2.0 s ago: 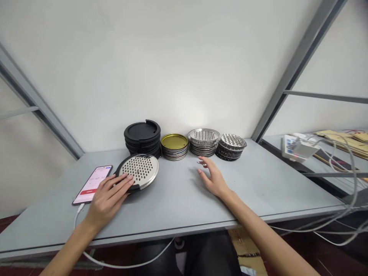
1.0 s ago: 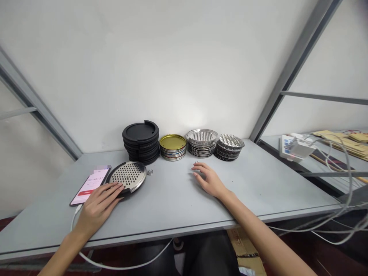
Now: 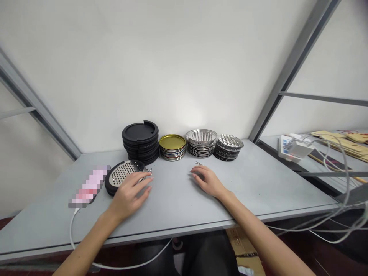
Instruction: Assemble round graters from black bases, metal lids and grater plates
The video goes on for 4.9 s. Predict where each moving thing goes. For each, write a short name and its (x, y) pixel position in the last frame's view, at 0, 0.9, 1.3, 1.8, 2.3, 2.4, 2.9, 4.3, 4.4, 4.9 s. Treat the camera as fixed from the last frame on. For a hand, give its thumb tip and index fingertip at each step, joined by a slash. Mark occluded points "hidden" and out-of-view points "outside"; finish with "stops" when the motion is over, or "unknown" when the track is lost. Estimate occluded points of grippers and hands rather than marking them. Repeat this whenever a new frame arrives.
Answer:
gold metal lid: (172, 142) (172, 142) (172, 142) (172, 142) (172, 142) (172, 142) (172, 142) (173, 149) (176, 158) (176, 174)
left hand: (148, 186)/(154, 180) (179, 186)/(180, 175) (178, 186)/(180, 175) (178, 186)/(179, 175) (177, 184)/(179, 175) (176, 183)/(178, 175) (176, 183)/(178, 175) (164, 170)/(164, 171) (162, 170)/(161, 171) (178, 186)/(177, 174)
right hand: (194, 175)/(190, 173) (193, 176)/(190, 176) (193, 176)/(190, 177) (193, 176)/(190, 177) (198, 168)/(194, 165) (204, 159)/(201, 155) (221, 142)/(223, 134) (186, 155)/(180, 156) (191, 166)/(182, 166) (189, 186)/(183, 185)

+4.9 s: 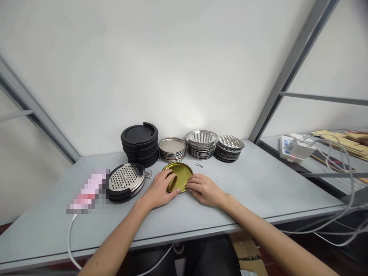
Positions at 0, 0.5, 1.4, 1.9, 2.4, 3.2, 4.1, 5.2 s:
perforated steel grater plate: (231, 142) (231, 142) (232, 141) (234, 135) (231, 126) (178, 172) (180, 174) (179, 176)
left hand: (179, 190)/(178, 176) (179, 190)/(178, 177) (179, 190)/(178, 177) (179, 190)/(178, 177) (179, 192)/(178, 178) (165, 176)/(168, 164) (163, 178)/(172, 171) (163, 179)/(172, 175)
right hand: (190, 190)/(184, 189) (230, 149)/(232, 142) (229, 145)/(228, 142) (233, 136)/(233, 134) (238, 132)/(237, 130) (192, 178)/(189, 176) (189, 180)/(189, 168) (191, 176)/(189, 169)

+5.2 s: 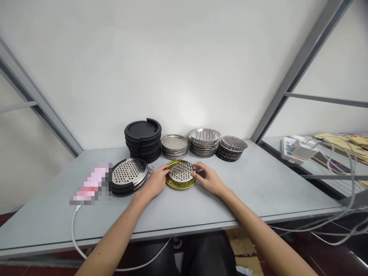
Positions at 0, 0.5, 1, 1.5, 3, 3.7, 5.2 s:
left hand: (165, 174)/(174, 171) (165, 174)/(172, 172) (166, 174)/(172, 173) (166, 174)/(173, 171) (171, 176)/(174, 173) (169, 177)/(173, 167) (173, 190)/(173, 168)
right hand: (193, 173)/(191, 166) (192, 178)/(191, 167) (191, 179)/(190, 167) (190, 180)/(189, 172) (179, 186)/(176, 165) (177, 186)/(175, 166) (176, 187)/(174, 166)

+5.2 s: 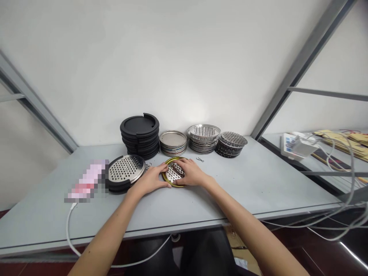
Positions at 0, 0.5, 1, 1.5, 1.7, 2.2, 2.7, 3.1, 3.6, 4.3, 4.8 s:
gold metal lid: (177, 172) (180, 171) (189, 176) (188, 177) (188, 177) (188, 178) (188, 177) (188, 177) (186, 176) (185, 185) (185, 185)
perforated steel grater plate: (177, 172) (180, 171) (189, 176) (188, 177) (188, 177) (188, 178) (188, 177) (188, 177) (186, 176) (185, 185) (185, 185)
left hand: (172, 187)/(171, 165) (176, 187)/(173, 169) (179, 190)/(179, 172) (179, 192)/(178, 165) (180, 193)/(178, 165) (180, 193)/(178, 175) (181, 193)/(178, 178) (181, 194)/(177, 178) (182, 191)/(177, 181) (184, 187)/(184, 168) (185, 184)/(185, 168)
right hand: (174, 184)/(172, 163) (181, 180)/(178, 157) (194, 165)/(190, 165) (190, 169)/(186, 165) (189, 169)/(185, 166) (189, 169)/(185, 166) (188, 169)/(184, 166) (196, 163)/(192, 164) (197, 170)/(192, 168) (193, 174)/(186, 171) (193, 173)/(185, 170)

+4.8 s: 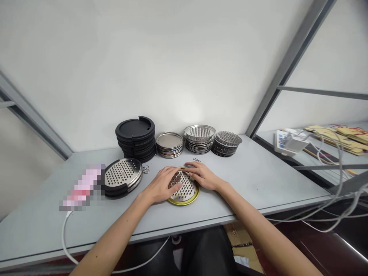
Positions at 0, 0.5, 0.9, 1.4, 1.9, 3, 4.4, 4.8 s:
right hand: (190, 174)/(182, 171) (186, 173)/(181, 171) (184, 175)/(180, 169) (181, 178)/(178, 170) (181, 179)/(177, 172) (182, 178)/(178, 174) (184, 172)/(180, 171) (185, 172)/(185, 172)

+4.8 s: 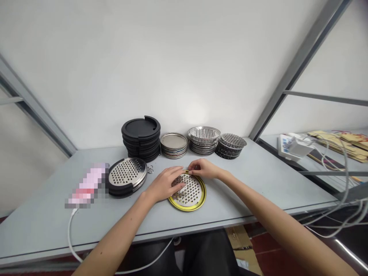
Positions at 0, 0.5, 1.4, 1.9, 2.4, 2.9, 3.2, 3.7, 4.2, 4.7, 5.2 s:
left hand: (184, 184)/(187, 172) (186, 199)/(186, 174) (187, 198)/(185, 173) (187, 197)/(186, 173) (187, 197)/(186, 172) (186, 187)/(184, 170) stops
right hand: (190, 173)/(189, 173) (197, 176)/(197, 172) (197, 180)/(203, 178) (200, 181)/(206, 184) (198, 182)/(204, 184) (197, 175)/(193, 173) (197, 181)/(192, 176) (197, 184)/(192, 178) (198, 182)/(191, 178) (198, 179)/(192, 177) (198, 181)/(192, 181)

